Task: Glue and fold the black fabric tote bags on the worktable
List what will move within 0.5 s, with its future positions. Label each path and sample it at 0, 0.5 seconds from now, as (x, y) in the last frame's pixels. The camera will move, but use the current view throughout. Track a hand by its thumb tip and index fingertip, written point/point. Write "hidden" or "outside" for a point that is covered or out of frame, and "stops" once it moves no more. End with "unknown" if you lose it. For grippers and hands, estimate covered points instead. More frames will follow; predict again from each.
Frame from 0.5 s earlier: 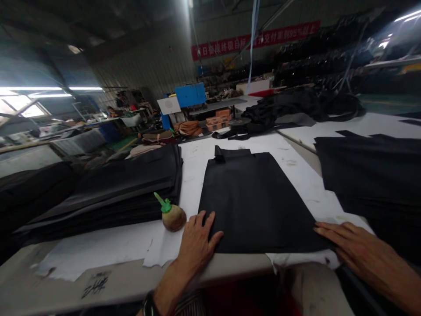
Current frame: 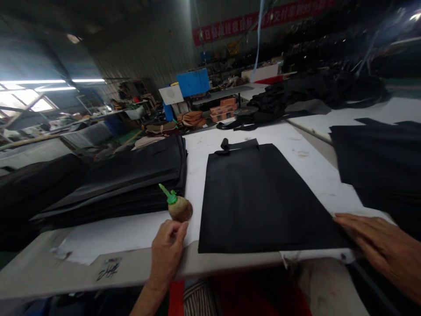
left hand: (186, 224)/(184, 229) (185, 215)/(174, 203)

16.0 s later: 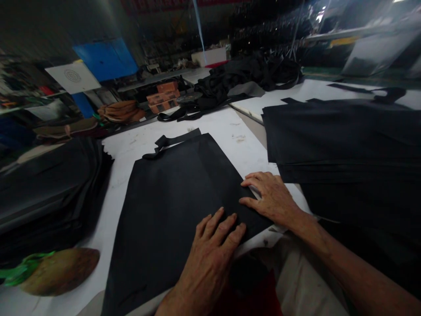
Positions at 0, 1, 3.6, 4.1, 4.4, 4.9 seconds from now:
black fabric strap: (160, 146) (160, 146) (151, 154) (120, 146) (101, 151) (96, 209)
right hand: (242, 199)/(242, 186) (239, 201)/(242, 186) (157, 147)/(162, 148) (139, 140)/(141, 142) (130, 146)/(133, 150) (116, 186)/(123, 181)

